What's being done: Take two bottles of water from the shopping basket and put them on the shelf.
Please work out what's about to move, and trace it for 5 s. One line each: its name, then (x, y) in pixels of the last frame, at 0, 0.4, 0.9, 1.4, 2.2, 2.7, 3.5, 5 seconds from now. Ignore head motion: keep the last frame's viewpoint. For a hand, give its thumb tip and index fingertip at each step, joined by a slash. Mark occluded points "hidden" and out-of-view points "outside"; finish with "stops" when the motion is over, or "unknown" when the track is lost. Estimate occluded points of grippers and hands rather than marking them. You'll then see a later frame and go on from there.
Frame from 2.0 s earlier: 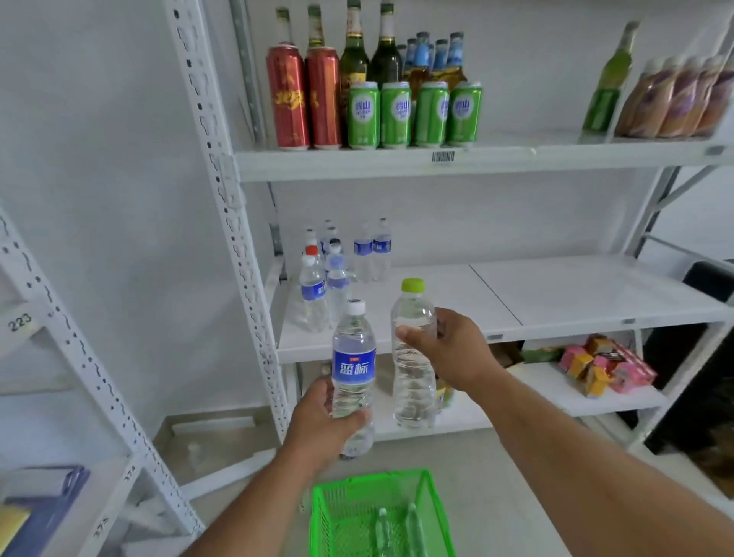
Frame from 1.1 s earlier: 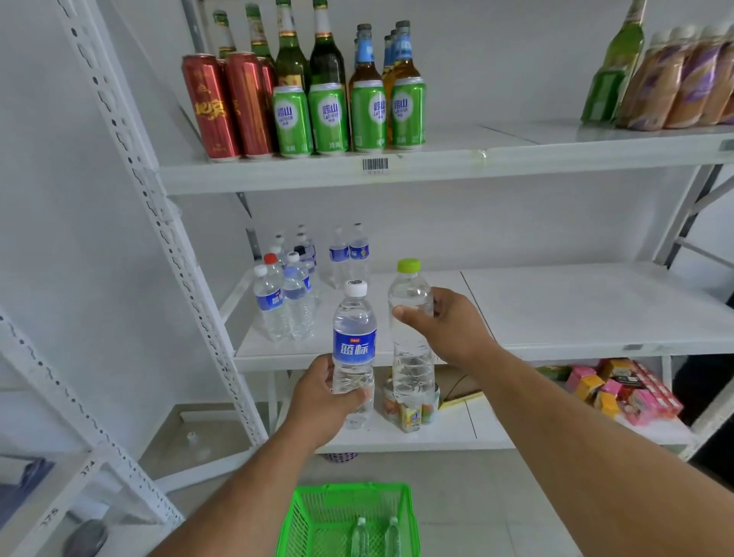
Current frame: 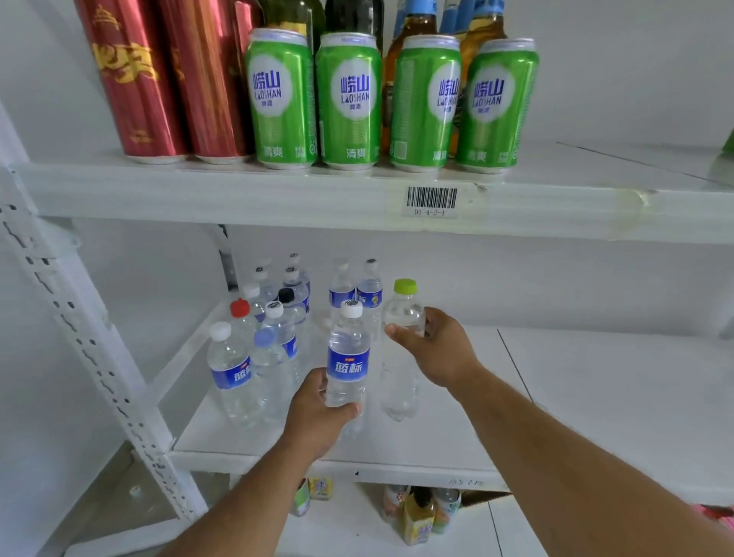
white-capped water bottle with blue label: (347, 368) (348, 335) (342, 322) stops
clear water bottle with green cap: (403, 350) (387, 319) (372, 313) (369, 315) stops
left hand: (363, 405)/(340, 372) (361, 361)/(345, 341) (356, 344)/(339, 327) (353, 345)/(335, 326) (338, 413)/(332, 369) outside/(347, 483) outside outside
right hand: (390, 325)/(400, 322) (376, 305)/(386, 300) (362, 302)/(366, 301) (361, 311)/(368, 308) (371, 403)/(390, 370) outside/(410, 502) outside outside

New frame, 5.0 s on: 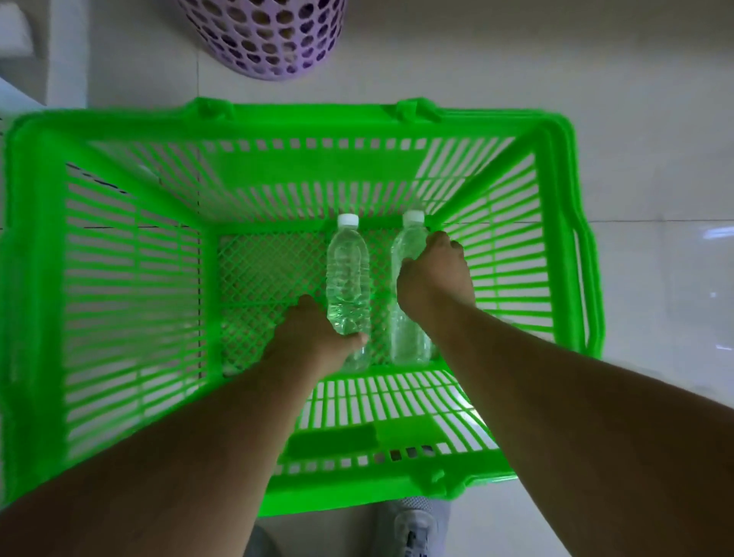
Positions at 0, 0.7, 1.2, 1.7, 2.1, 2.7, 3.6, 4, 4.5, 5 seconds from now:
unlabeled clear water bottle with white cap: (347, 292) (329, 298) hidden hidden hidden hidden hidden hidden hidden hidden
unlabeled clear water bottle with white cap: (411, 288) (378, 281) hidden hidden hidden hidden hidden hidden hidden hidden
left hand: (368, 337)/(316, 311) (350, 328)/(314, 309) unknown
right hand: (417, 266)/(431, 246) (357, 243)/(387, 250) unknown

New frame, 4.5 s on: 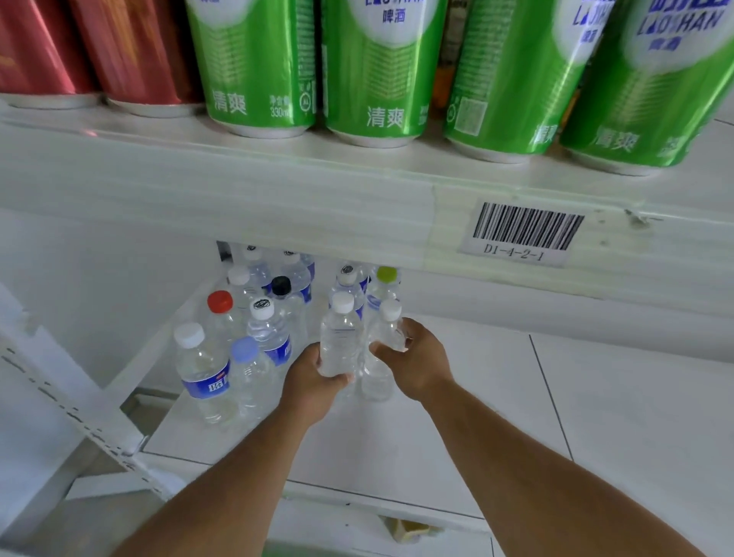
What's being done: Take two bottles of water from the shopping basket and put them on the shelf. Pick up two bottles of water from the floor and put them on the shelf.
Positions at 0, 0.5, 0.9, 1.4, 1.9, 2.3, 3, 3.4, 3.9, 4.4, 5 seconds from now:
left hand: (350, 376)/(338, 350) (352, 372)/(340, 345) (351, 373)/(337, 346) (343, 406)/(320, 366) outside/(358, 479) outside outside outside outside outside outside
right hand: (375, 342)/(391, 330) (372, 340)/(390, 319) (370, 346)/(393, 321) (379, 377)/(409, 357) outside/(416, 518) outside unknown

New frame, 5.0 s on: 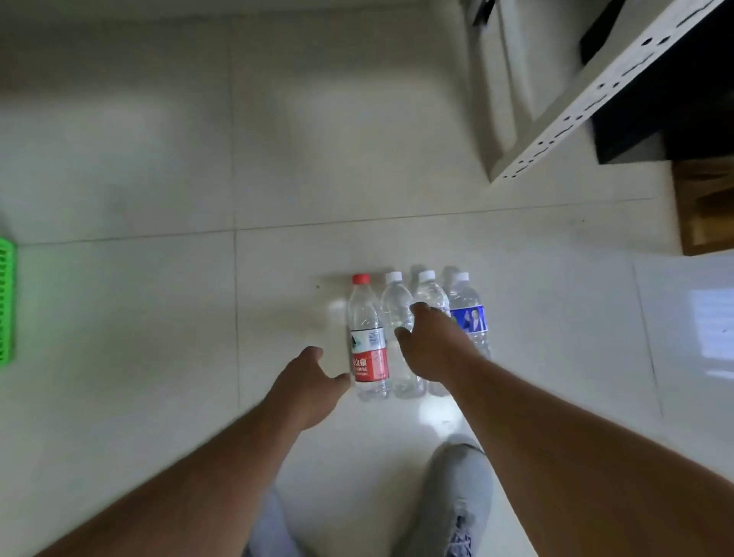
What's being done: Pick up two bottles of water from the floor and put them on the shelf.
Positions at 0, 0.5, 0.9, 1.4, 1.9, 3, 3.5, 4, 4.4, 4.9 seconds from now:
red-capped water bottle with red and white label: (367, 338) (356, 338) (335, 340) (300, 333) hidden hidden hidden hidden hidden hidden
unlabeled clear water bottle with white cap: (401, 335) (401, 335) (373, 339) (350, 322) hidden hidden hidden hidden hidden hidden
left hand: (351, 373)/(317, 347) (366, 360)/(343, 347) (358, 357)/(338, 350) (316, 361)/(302, 350) unknown
right hand: (400, 324)/(414, 309) (390, 313)/(403, 304) (354, 315)/(378, 319) (332, 302)/(356, 306) unknown

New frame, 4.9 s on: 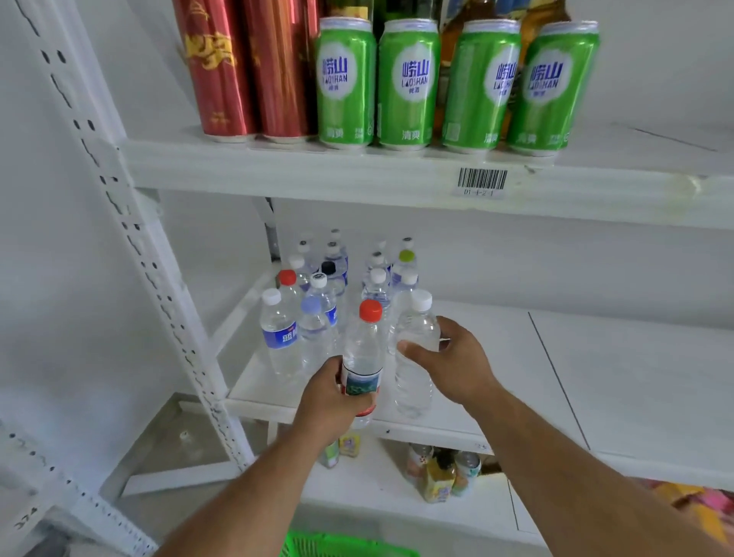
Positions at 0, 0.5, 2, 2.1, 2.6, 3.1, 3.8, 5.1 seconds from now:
red-capped water bottle with red and white label: (364, 364) (371, 343) (372, 336) stops
unlabeled clear water bottle with white cap: (416, 354) (409, 337) stops
left hand: (374, 399)/(361, 371) (385, 372)/(369, 348) (382, 392)/(367, 357) (388, 409)/(377, 371) (446, 462)/(455, 419) outside outside outside
right hand: (401, 341)/(412, 327) (395, 332)/(409, 316) (396, 361)/(414, 350) (399, 369)/(417, 357) (493, 471)/(513, 434) outside outside outside

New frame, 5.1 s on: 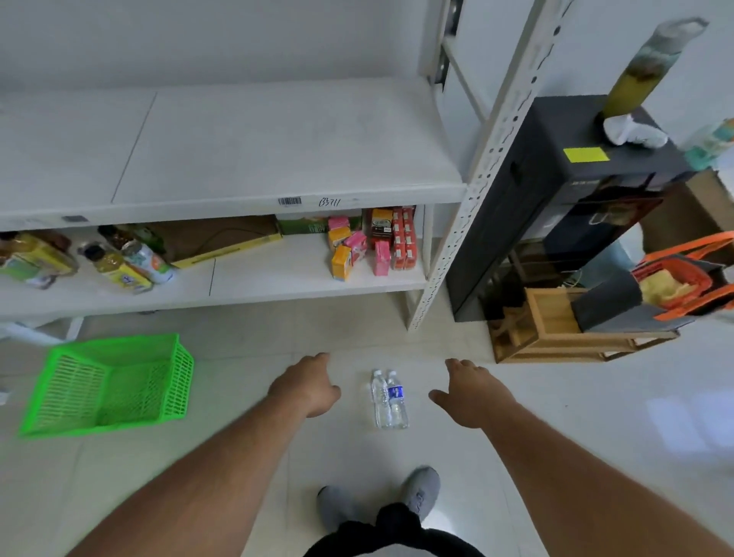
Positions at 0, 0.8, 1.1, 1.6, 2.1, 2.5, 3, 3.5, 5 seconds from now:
ribbed clear water bottle with white cap: (381, 400) (381, 400) (381, 400) (381, 400) (374, 396) (348, 362) (221, 340) outside outside
water bottle with blue picture label: (397, 400) (397, 400) (397, 400) (396, 402) (395, 391) (379, 342) (281, 288) outside outside
left hand: (338, 387)/(325, 350) (356, 403)/(336, 392) (375, 412)/(356, 406) (392, 409)/(376, 407) (384, 407)/(376, 405) (365, 378)/(356, 371) (260, 375)/(235, 355) outside outside
right hand: (429, 388)/(449, 366) (405, 375)/(418, 362) (400, 382)/(412, 378) (388, 387)/(398, 393) (390, 381)/(393, 384) (371, 334)/(376, 332) (253, 264)/(254, 254) outside outside

